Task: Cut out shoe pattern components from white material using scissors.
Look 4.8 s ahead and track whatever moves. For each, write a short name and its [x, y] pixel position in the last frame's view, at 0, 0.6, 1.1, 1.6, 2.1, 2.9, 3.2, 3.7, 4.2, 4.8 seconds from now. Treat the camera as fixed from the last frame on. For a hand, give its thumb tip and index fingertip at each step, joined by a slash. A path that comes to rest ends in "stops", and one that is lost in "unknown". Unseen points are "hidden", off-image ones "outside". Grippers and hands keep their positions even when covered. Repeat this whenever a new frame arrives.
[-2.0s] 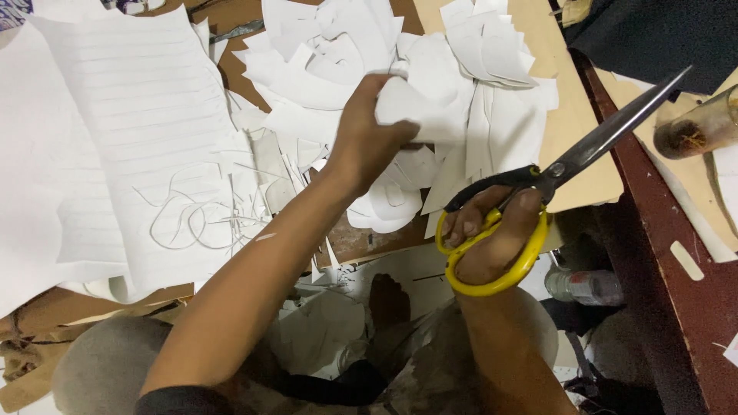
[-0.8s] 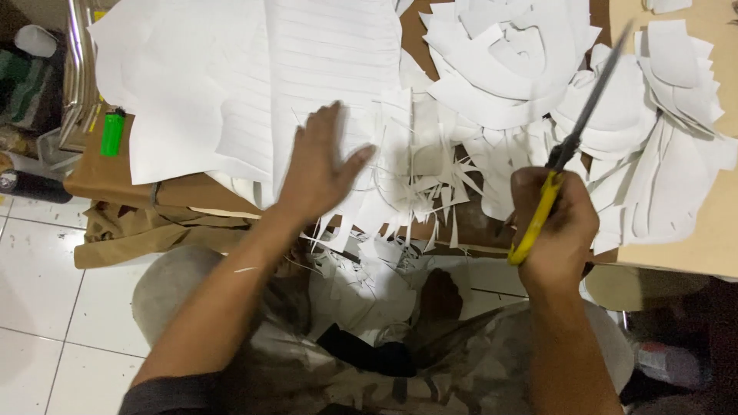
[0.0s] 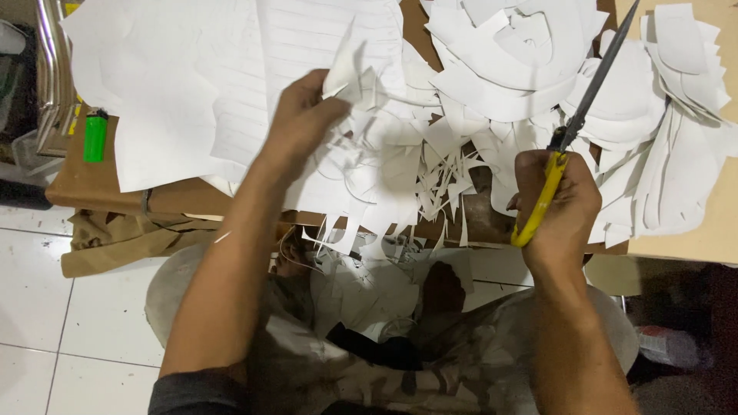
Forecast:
yellow-handled scissors: [559, 148] [579, 159] [571, 157] [570, 159] [569, 159] [567, 159] [568, 156] [562, 155] [538, 151] [472, 132]
bunch of white offcut scraps: [369, 133] [403, 148] [419, 151] [419, 166] [405, 182] [404, 199] [404, 191] [409, 198] [382, 208] [367, 213]
left hand: [348, 109]/[355, 88] [442, 146]/[415, 92] [440, 161]/[438, 148] [408, 174]/[422, 141] [407, 112]/[391, 86] [429, 264]/[435, 249] [468, 216]/[466, 190] [447, 214]/[462, 200] [409, 268]/[425, 241] [276, 130]/[247, 94]
right hand: [523, 158]/[525, 166] [542, 168]/[544, 168] [534, 168]/[538, 172] [529, 171]/[531, 176] [531, 166]/[534, 178] [529, 169]/[533, 173] [527, 170]/[531, 172] [517, 168]/[522, 181] [504, 164]/[509, 171] [439, 149]/[449, 161]

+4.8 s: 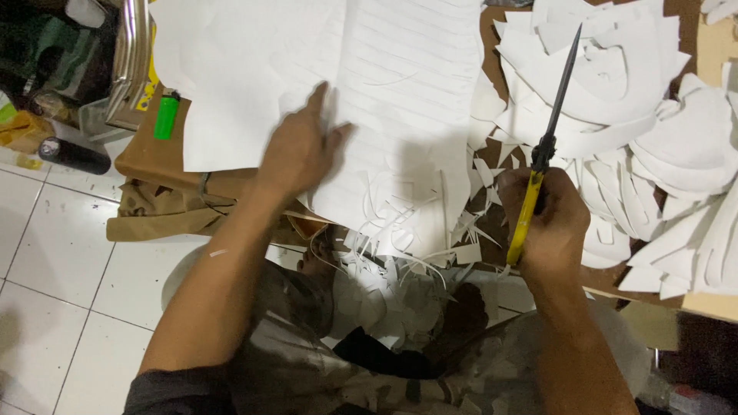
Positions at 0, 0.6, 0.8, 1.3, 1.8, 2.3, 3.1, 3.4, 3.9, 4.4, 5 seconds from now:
yellow-handled scissors: [541, 161] [516, 160] [508, 155] [498, 152] [502, 151] [505, 154] [506, 160] [515, 171] [582, 185] [587, 195] [539, 175]
large white sheet: [254, 81] [270, 80] [296, 44] [315, 36] [323, 38] [321, 40] [239, 27] [226, 79] stops
white sheet with traced outlines: hidden hidden hidden hidden [255, 22] [246, 10] outside [238, 25] [490, 164] [503, 146] [434, 59]
left hand: [335, 133]/[313, 95] [229, 92]/[203, 75] [272, 117]/[279, 105] [267, 46]/[259, 78] [246, 30]/[239, 60] [252, 49]/[243, 61] outside [190, 10]/outside [409, 170]/[413, 139] [448, 198]/[460, 147] [406, 133]/[396, 78]
right hand: [502, 174]/[510, 187] [487, 177]/[490, 177] [479, 171]/[484, 182] [470, 168]/[482, 147] [474, 169]/[486, 151] [478, 174]/[483, 164] [477, 180]/[482, 177] [487, 187]/[484, 198] [511, 194]/[534, 194] [526, 181]/[560, 143] [503, 183]/[501, 195]

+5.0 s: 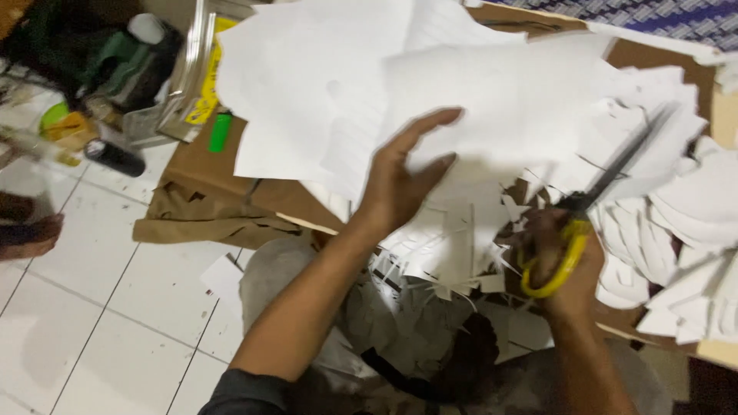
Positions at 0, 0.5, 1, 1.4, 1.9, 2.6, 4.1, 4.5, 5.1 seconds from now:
yellow-handled scissors: [574, 210] [501, 245] [474, 238] [489, 237] [576, 238] [575, 217] [565, 257] stops
white sheet with traced outlines: [490, 101] [496, 83] [465, 81] [473, 118] [454, 160] [470, 207] [495, 234] stops
left hand: [455, 161]/[455, 114] [445, 136]/[439, 79] [447, 144]/[433, 72] [472, 158]/[464, 86] [456, 182]/[466, 113] [452, 221]/[486, 178] [613, 165]/[615, 127] [599, 229]/[593, 187] [557, 179]/[573, 138]
right hand: [539, 214]/[536, 225] [494, 258]/[472, 260] [470, 265]/[457, 265] [474, 254]/[464, 255] [539, 293]/[554, 252] [553, 231]/[562, 235] outside [658, 221]/[660, 231] [633, 169]/[629, 174]

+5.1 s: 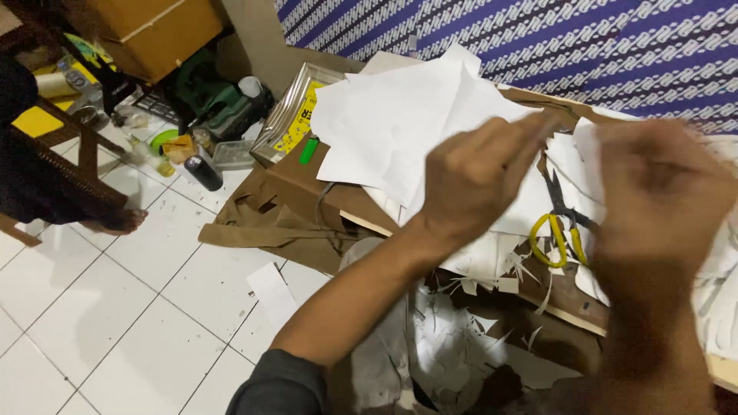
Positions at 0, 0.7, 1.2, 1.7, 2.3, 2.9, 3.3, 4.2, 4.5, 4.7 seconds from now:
yellow-handled scissors: [560, 217] [560, 217] [557, 211] [551, 203] [580, 200] [611, 189] [595, 202] [576, 223] [580, 215] [576, 217]
white sheet with traced outlines: [521, 210] [521, 210] [521, 210] [521, 210] [521, 210] [515, 194] [529, 172] [577, 121] [580, 122] [572, 119]
left hand: [546, 138]/[554, 115] [486, 152]/[489, 145] [496, 170]/[493, 159] [474, 174]/[473, 163] [480, 155]/[479, 142] [470, 209]/[458, 181] [491, 192]/[507, 174] [545, 175]/[550, 123] [545, 173]/[547, 121] [543, 172]/[543, 120]
right hand: [590, 139]/[587, 139] [581, 233]/[586, 237] [572, 243]/[589, 242] [547, 238]/[586, 240] [566, 241]/[590, 238] [571, 232]/[584, 232] [550, 242]/[553, 253] [533, 265]/[521, 258] stops

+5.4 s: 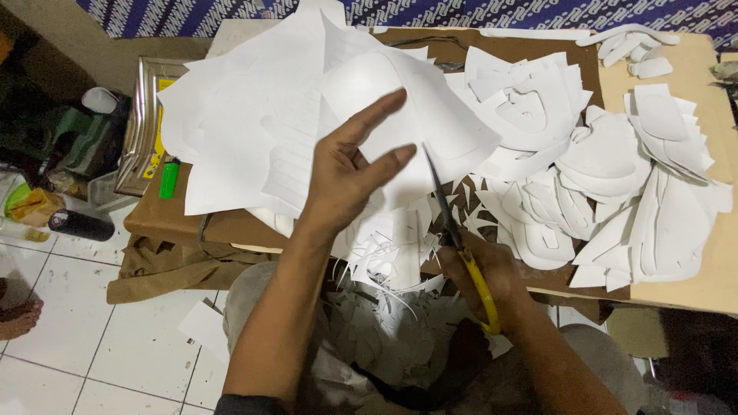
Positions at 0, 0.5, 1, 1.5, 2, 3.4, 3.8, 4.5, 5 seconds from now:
yellow-handled scissors: [453, 233] [458, 230] [459, 230] [471, 222] [468, 195] [484, 207] [487, 219] [513, 195] [525, 192]
white sheet with traced outlines: [413, 121] [442, 138] [435, 138] [486, 144] [426, 169] [419, 193] [409, 199] [441, 219] [454, 171]
left hand: [411, 154]/[398, 96] [436, 173]/[420, 105] [425, 158]/[415, 108] [451, 179]/[443, 117] [443, 173]/[446, 121] [439, 197]/[457, 147] [423, 200]/[450, 158] [445, 225]/[452, 210] [479, 201]/[484, 162]
right hand: [442, 250]/[447, 264] [443, 249]/[432, 235] [445, 246]/[449, 263] [456, 231]/[449, 244] [458, 207]/[452, 228] [478, 220]/[468, 231] [480, 252]/[486, 247] [475, 210]/[478, 212] [500, 186]/[503, 192]

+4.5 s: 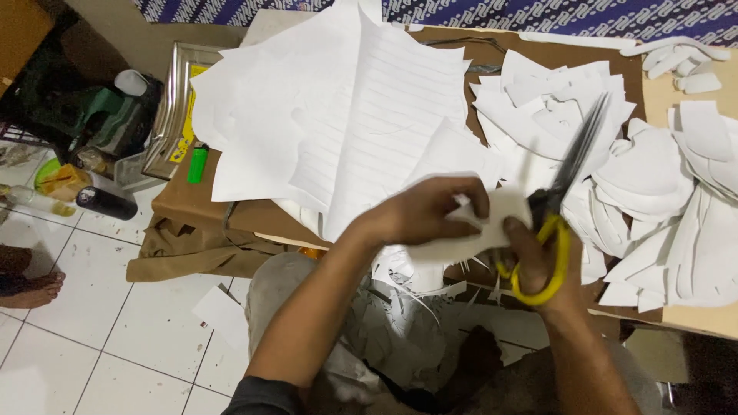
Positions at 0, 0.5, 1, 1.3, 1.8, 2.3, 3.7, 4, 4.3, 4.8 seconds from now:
yellow-handled scissors: [549, 205] [561, 203] [505, 216] [512, 215] [507, 217] [511, 217] [509, 224] [499, 231] [488, 232] [501, 222]
white sheet with traced outlines: [473, 225] [489, 177] [451, 152] [450, 157] [445, 153] [452, 145] [448, 99] [438, 99] [449, 108] [475, 123]
left hand: [476, 232]/[485, 217] [514, 209]/[523, 170] [494, 176]/[467, 132] [497, 185]/[472, 139] [492, 180]/[463, 135] [483, 172]/[454, 126] [466, 178]/[459, 115] [460, 166]/[452, 114] [472, 167]/[454, 98] [488, 183]/[480, 116]
right hand: [507, 218]/[509, 220] [534, 195]/[536, 201] [486, 233]/[471, 224] [491, 238]/[472, 232] [491, 237]/[471, 233] [495, 234]/[476, 247] [500, 239]/[496, 253] [487, 246]/[495, 259] [472, 250]/[474, 246] [483, 247]/[473, 245]

